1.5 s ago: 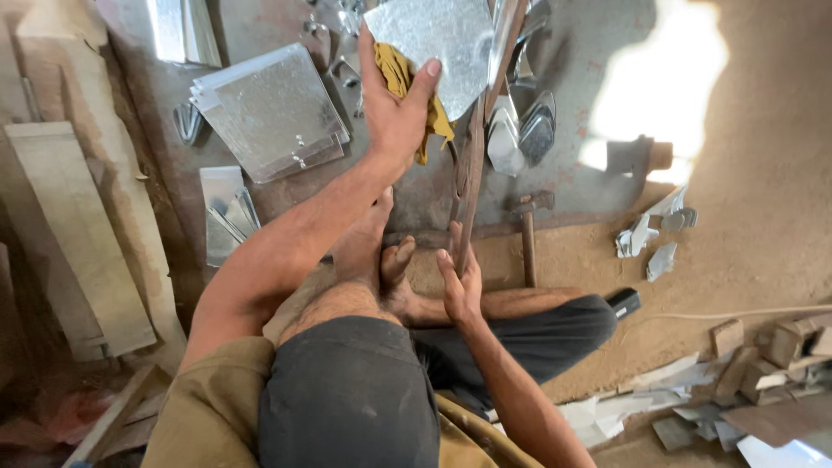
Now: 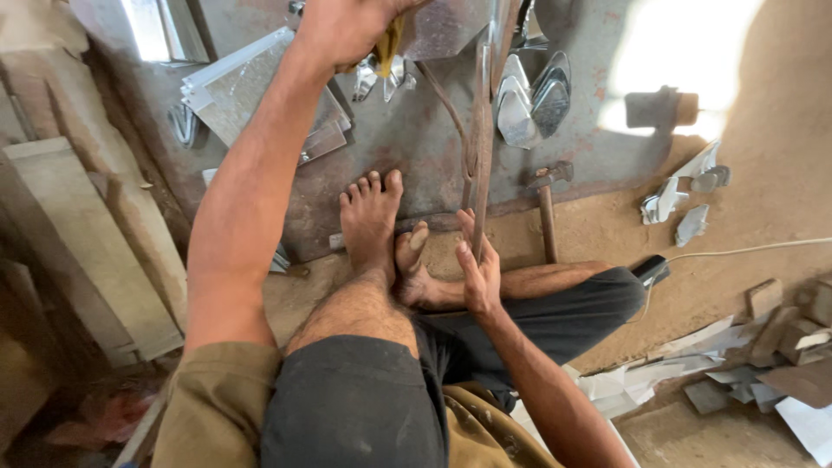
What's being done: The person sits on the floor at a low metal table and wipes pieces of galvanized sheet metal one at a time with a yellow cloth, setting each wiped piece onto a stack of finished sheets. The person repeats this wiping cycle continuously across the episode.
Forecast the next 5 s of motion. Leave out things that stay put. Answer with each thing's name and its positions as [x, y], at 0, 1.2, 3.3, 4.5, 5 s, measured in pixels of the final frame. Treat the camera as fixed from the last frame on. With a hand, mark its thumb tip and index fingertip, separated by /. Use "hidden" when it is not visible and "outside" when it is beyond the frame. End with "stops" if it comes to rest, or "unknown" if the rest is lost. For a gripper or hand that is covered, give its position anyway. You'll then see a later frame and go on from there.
yellow cloth: [387, 42] [412, 5] outside [426, 80] [413, 48]
large rusty metal shears: [482, 124] [488, 107] [494, 90] [502, 121] [497, 123]
galvanized sheet cut to a rounded shape: [445, 26] [462, 14] outside [463, 38] [480, 41]
left hand: outside/[393, 9] outside outside [456, 64]/[407, 17] [452, 45]/[410, 13]
right hand: [461, 246]/[462, 216] [463, 236]/[474, 205] [465, 208]/[479, 187] [474, 247]/[484, 217] [472, 232]/[484, 204]

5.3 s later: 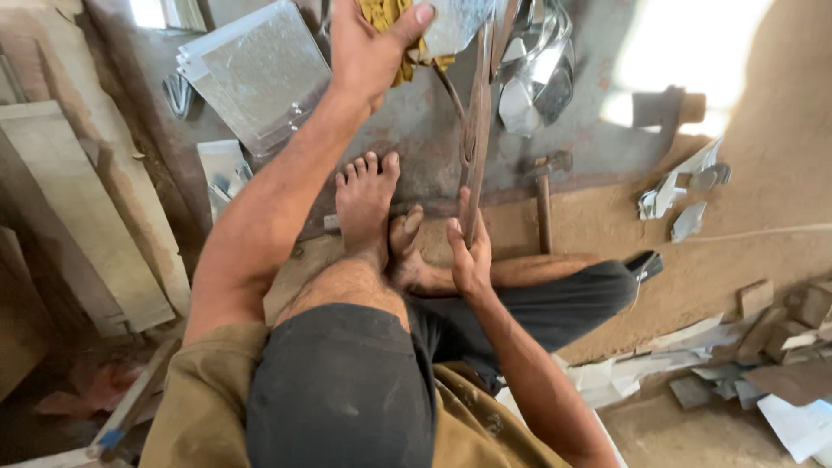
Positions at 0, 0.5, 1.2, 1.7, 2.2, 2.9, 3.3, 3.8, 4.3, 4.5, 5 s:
yellow cloth: [390, 20] [384, 20] outside [377, 28] outside [425, 10] outside [446, 13] [450, 0] [448, 1] [458, 3]
galvanized sheet cut to a rounded shape: [455, 23] [449, 22] [445, 15] [445, 24] outside outside outside outside outside outside outside
left hand: [425, 9]/outside [421, 19]/[406, 0] [412, 17]/outside [401, 19]/[379, 11] outside outside outside outside outside outside outside
right hand: [455, 223]/[471, 193] [450, 223]/[469, 191] [445, 208]/[474, 174] [450, 226]/[472, 192] [449, 214]/[469, 180] [465, 269]/[448, 242] [477, 250]/[449, 234] [456, 235]/[448, 216] [453, 241]/[445, 221] [462, 251]/[444, 238] [448, 232]/[467, 201]

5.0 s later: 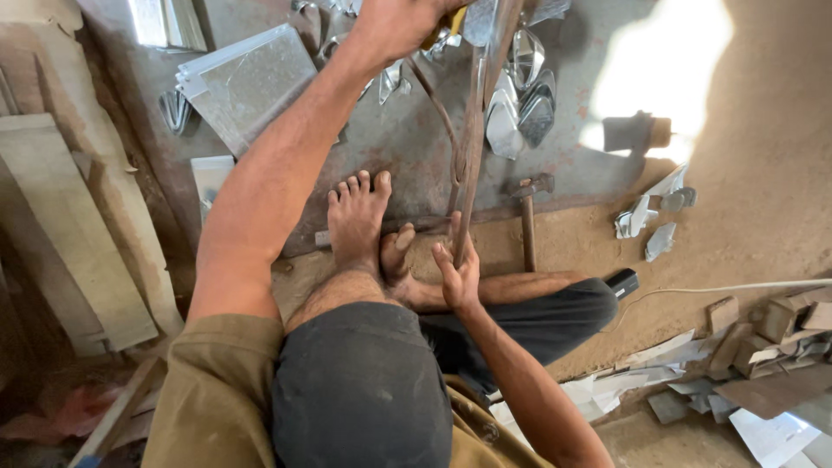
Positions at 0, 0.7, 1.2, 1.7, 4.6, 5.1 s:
galvanized sheet cut to a rounded shape: [481, 21] [473, 23] [474, 29] [473, 45] hidden hidden
left hand: outside/[448, 9] outside/[445, 9] outside [456, 32]/[446, 10] unknown
right hand: [437, 246]/[455, 215] [438, 217]/[454, 196] [446, 252]/[438, 234] [438, 234]/[452, 204] [476, 214]/[467, 186] [474, 208]/[468, 186]

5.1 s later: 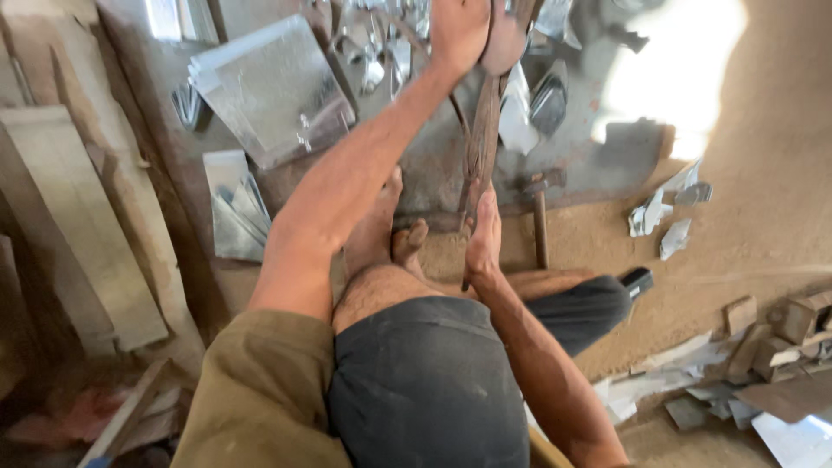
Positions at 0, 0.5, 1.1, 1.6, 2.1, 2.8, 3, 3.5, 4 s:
yellow cloth: hidden hidden outside outside [438, 9] outside [429, 28] [426, 40] [423, 31]
large rusty metal shears: [486, 120] [491, 118] [489, 120] [485, 112] [480, 113] [490, 128] [496, 136] [475, 146] [477, 143]
galvanized sheet cut to a rounded shape: hidden hidden [520, 25] [504, 36] [495, 37] [465, 51] [480, 69] [475, 77] [466, 76]
right hand: [492, 197]/[484, 177] [494, 190]/[489, 174] [474, 196]/[477, 170] [453, 194]/[464, 182] [456, 189]/[467, 168] [459, 276]/[461, 246] [482, 289]/[463, 263] [445, 259]/[440, 240] [451, 262]/[439, 249]

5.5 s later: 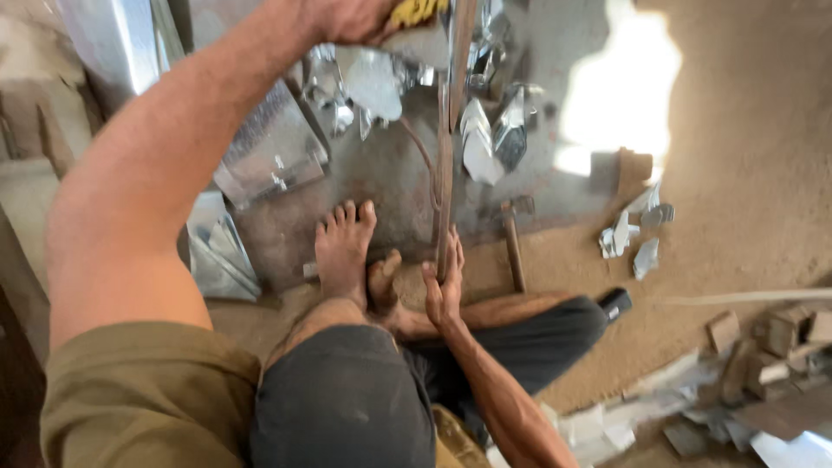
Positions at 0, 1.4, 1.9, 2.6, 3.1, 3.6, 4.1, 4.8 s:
yellow cloth: hidden [298, 214] [300, 211] [289, 210] [225, 194] [225, 175] [175, 157] [288, 184]
galvanized sheet cut to a rounded shape: hidden [496, 175] [503, 166] [512, 153] stops
square galvanized sheet: [270, 146] [270, 146] [270, 146] [270, 146] [270, 146] [244, 131] [309, 157] [346, 182]
right hand: [424, 264]/[448, 232] [522, 166]/[528, 159] [464, 102]/[497, 75] [523, 37]/[536, 11] [375, 156]/[372, 150] [285, 162]/[298, 128] [351, 177]/[355, 182] [396, 213]/[410, 224]

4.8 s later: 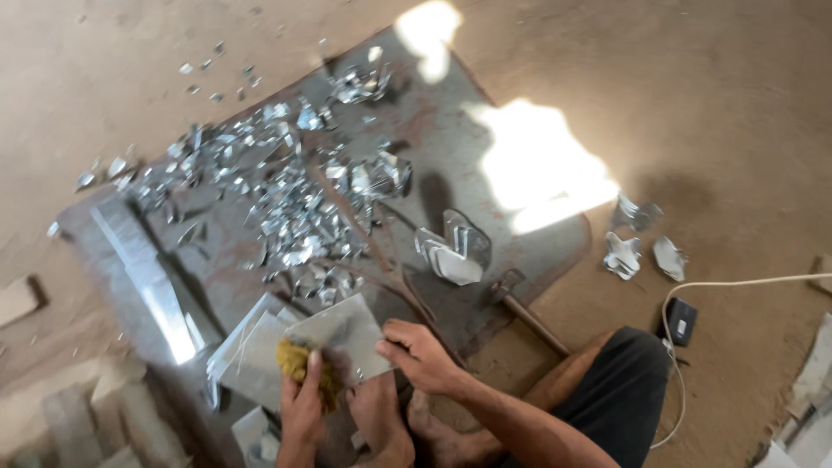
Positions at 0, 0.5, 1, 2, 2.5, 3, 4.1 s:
yellow cloth: [304, 367] [296, 343] [285, 260] [308, 263] [305, 265] [304, 261] [309, 270]
large rusty metal shears: [383, 260] [383, 260] [405, 266] [415, 270] [418, 267] [420, 272] [421, 280]
square galvanized sheet: [341, 341] [334, 309] [305, 218] [327, 227] [326, 231] [342, 235] [353, 249]
left hand: [314, 358]/[315, 344] [320, 336]/[293, 319] [307, 247]/[271, 244] [328, 249]/[285, 247] [336, 249]/[279, 246] [336, 250]/[289, 239] [332, 260]/[309, 245]
right hand: [381, 344]/[399, 347] [407, 328]/[405, 309] [461, 401]/[450, 400] [456, 393]/[454, 363] [454, 375]/[459, 338] [448, 369]/[455, 332] [458, 385]/[458, 348]

